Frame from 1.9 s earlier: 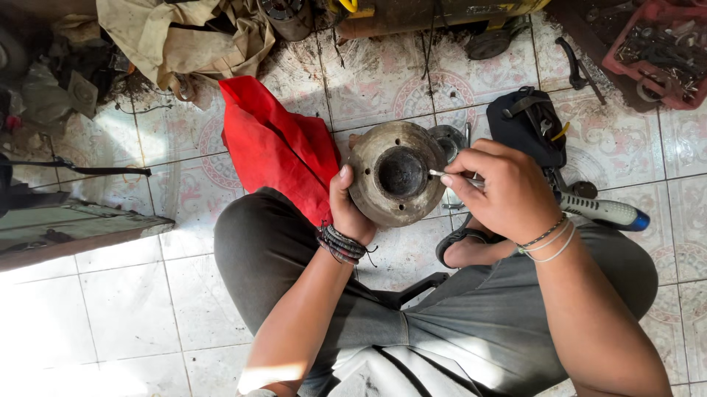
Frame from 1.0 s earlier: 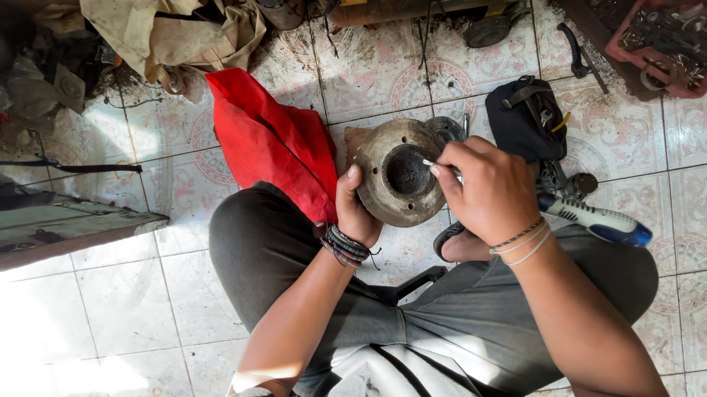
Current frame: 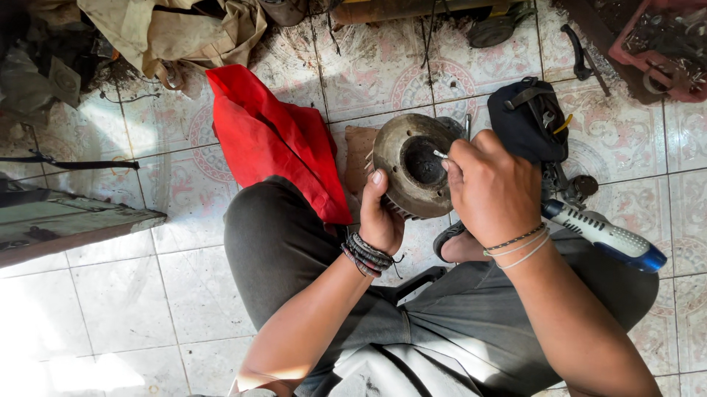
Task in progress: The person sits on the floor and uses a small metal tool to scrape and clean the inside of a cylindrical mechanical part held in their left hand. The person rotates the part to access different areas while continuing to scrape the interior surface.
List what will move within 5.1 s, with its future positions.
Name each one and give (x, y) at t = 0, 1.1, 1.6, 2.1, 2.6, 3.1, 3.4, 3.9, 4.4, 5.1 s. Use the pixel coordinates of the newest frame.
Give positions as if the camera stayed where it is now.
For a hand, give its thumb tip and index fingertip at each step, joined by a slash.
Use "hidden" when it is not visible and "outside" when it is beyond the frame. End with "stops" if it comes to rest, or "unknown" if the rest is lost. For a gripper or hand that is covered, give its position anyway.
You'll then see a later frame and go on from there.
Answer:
round finned metal cylinder head: (415, 165) (412, 168) (414, 170) (415, 170) (417, 171) (418, 174) (417, 173) (420, 182) stops
screwdriver with white and blue handle: (560, 213) (552, 214) (546, 213) (555, 209) (554, 204) (557, 202) (564, 200) (565, 197) (577, 186) (584, 202)
left hand: (383, 176)/(395, 158) (376, 165)/(404, 171) (380, 168)/(405, 171) (382, 161)/(409, 169) (384, 161)/(408, 170) (384, 159)/(408, 174) (383, 160)/(408, 173) (384, 162)/(405, 179) (389, 155)/(412, 177) (367, 160)/(403, 157)
right hand: (450, 170)/(459, 172) (453, 173)/(448, 164) (447, 168)/(445, 165) (453, 171)/(453, 167) (451, 170)/(449, 168) (451, 172)/(452, 173) (458, 172)/(459, 173) (458, 176)/(457, 184) (466, 174)/(465, 182) (468, 177)/(465, 181)

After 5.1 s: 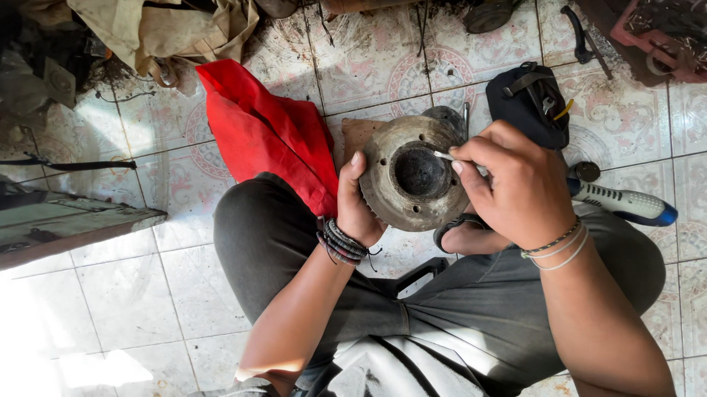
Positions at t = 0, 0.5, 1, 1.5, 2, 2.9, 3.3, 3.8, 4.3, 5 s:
screwdriver with white and blue handle: (581, 191) (563, 203) (568, 209) (564, 214) (551, 212) (557, 190) (562, 181) (598, 184) (592, 197) (575, 207)
left hand: (361, 153)/(398, 149) (380, 157)/(407, 166) (375, 154)/(403, 166) (382, 165)/(407, 174) (380, 160)/(403, 169) (383, 150)/(406, 163) (387, 144)/(404, 167) (368, 150)/(405, 151) (379, 150)/(408, 157) (376, 161)/(397, 157)
right hand: (463, 168)/(459, 171) (453, 169)/(453, 170) (457, 170)/(459, 174) (454, 169)/(455, 171) (446, 167)/(442, 167) (445, 170)/(443, 174) (443, 169)/(440, 175) (470, 172)/(470, 178) (461, 178)/(471, 187) (458, 177)/(459, 180)

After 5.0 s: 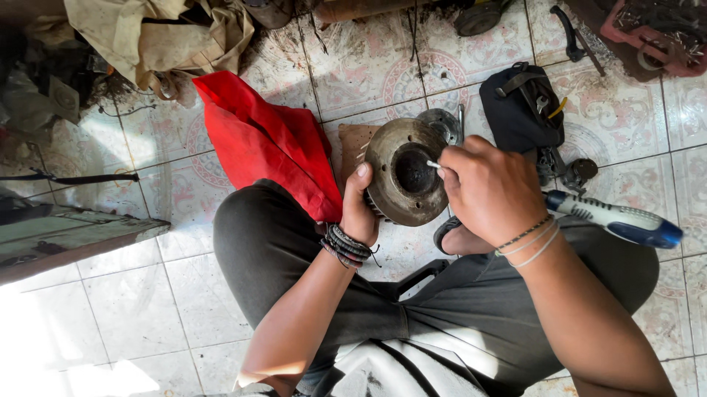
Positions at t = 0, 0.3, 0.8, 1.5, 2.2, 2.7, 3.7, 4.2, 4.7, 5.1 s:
round finned metal cylinder head: (407, 172) (404, 167) (395, 162) stops
screwdriver with white and blue handle: (564, 203) (553, 205) (543, 208) (533, 205) (538, 208) (532, 202) (539, 194) (540, 203) stops
left hand: (368, 165)/(390, 160) (370, 170)/(379, 146) (367, 174)/(369, 137) (387, 179)/(379, 146) (381, 178)/(377, 149) (377, 172)/(380, 141) stops
right hand: (449, 178)/(451, 181) (444, 173)/(443, 169) (437, 174)/(434, 174) (436, 166)/(435, 165) (435, 163)/(434, 167) (432, 162)/(433, 163) (435, 169)/(430, 168) (436, 177)/(431, 174) (434, 173)/(429, 171) (437, 180)/(432, 182)

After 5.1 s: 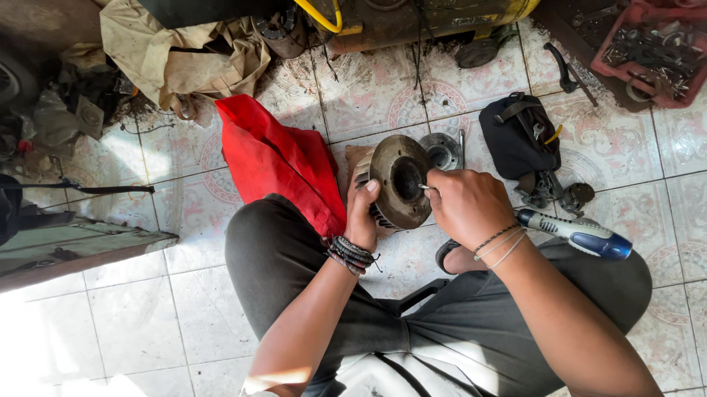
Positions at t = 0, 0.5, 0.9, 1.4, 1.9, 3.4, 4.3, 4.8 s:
left hand: (379, 188)/(383, 162) (379, 186)/(384, 161) (376, 185)/(380, 159) (375, 183)/(382, 160) (382, 189)/(382, 162) (381, 185)/(383, 165) (378, 181)/(385, 166) (373, 166)/(398, 173)
right hand: (439, 197)/(434, 199) (432, 189)/(429, 188) (438, 195)/(433, 195) (433, 183)/(427, 182) (435, 187)/(431, 186) stops

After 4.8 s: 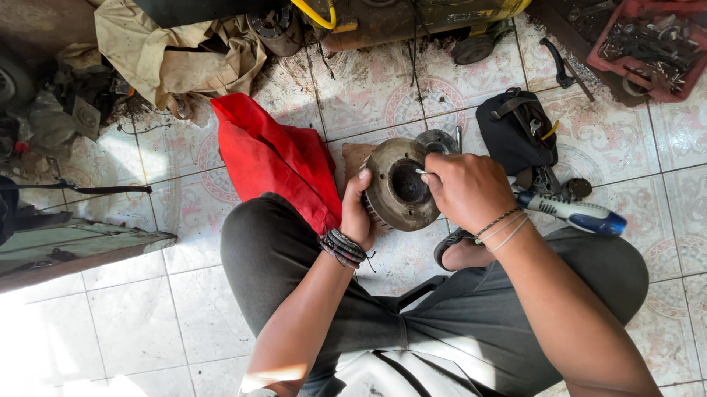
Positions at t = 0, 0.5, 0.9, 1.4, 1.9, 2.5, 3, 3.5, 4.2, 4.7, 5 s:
round finned metal cylinder head: (400, 184) (407, 187) (405, 185) (407, 189) (410, 191) (409, 190) (410, 194) (410, 195) (414, 197) stops
screwdriver with white and blue handle: (535, 202) (539, 197) (540, 199) (531, 197) (546, 194) (544, 192) (538, 189) (532, 174) (529, 164) (555, 170) (561, 171)
left hand: (369, 163)/(394, 169) (381, 162)/(401, 177) (377, 161)/(400, 173) (384, 168)/(405, 185) (384, 173)/(403, 191) (384, 172)/(403, 190) (384, 174)/(403, 192) (384, 174)/(401, 195) (388, 171)/(406, 193) (368, 168)/(405, 170) (368, 172)/(407, 172)
right hand: (434, 183)/(430, 184) (435, 181)/(430, 184) (439, 184)/(433, 186) (430, 182)/(422, 182) (443, 186)/(439, 189) (438, 186)/(432, 187) (434, 187)/(429, 186) (425, 189)/(421, 188) (425, 190)/(431, 193) (454, 164)/(449, 168) (446, 184)/(444, 184)

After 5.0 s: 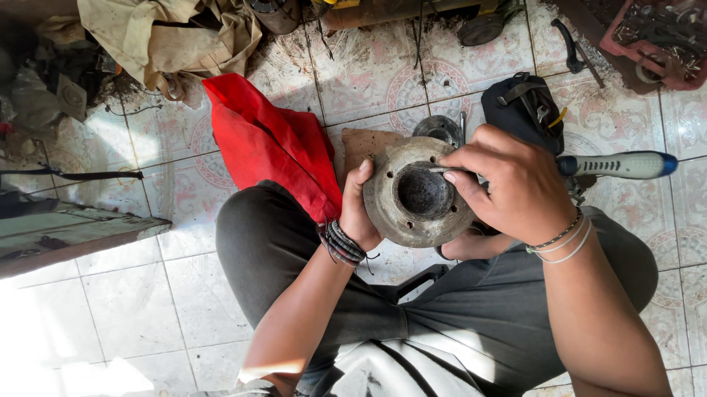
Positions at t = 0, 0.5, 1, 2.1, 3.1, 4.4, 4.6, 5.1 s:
screwdriver with white and blue handle: (577, 165) (580, 177) (585, 192) (569, 194) (557, 190) (551, 179) (550, 176) (571, 169)
left hand: (370, 162)/(409, 162) (378, 174)/(415, 174) (374, 172)/(408, 170) (376, 169)/(396, 187) (384, 153)/(406, 174) (384, 162)/(401, 181) (383, 164)/(398, 183) (397, 162)/(411, 180)
right hand: (452, 176)/(450, 177) (451, 177)/(457, 183) (458, 181)/(463, 186) (446, 176)/(456, 186) (438, 174)/(444, 180) (436, 177)/(438, 184) (434, 179)/(436, 181) (448, 175)/(449, 175)

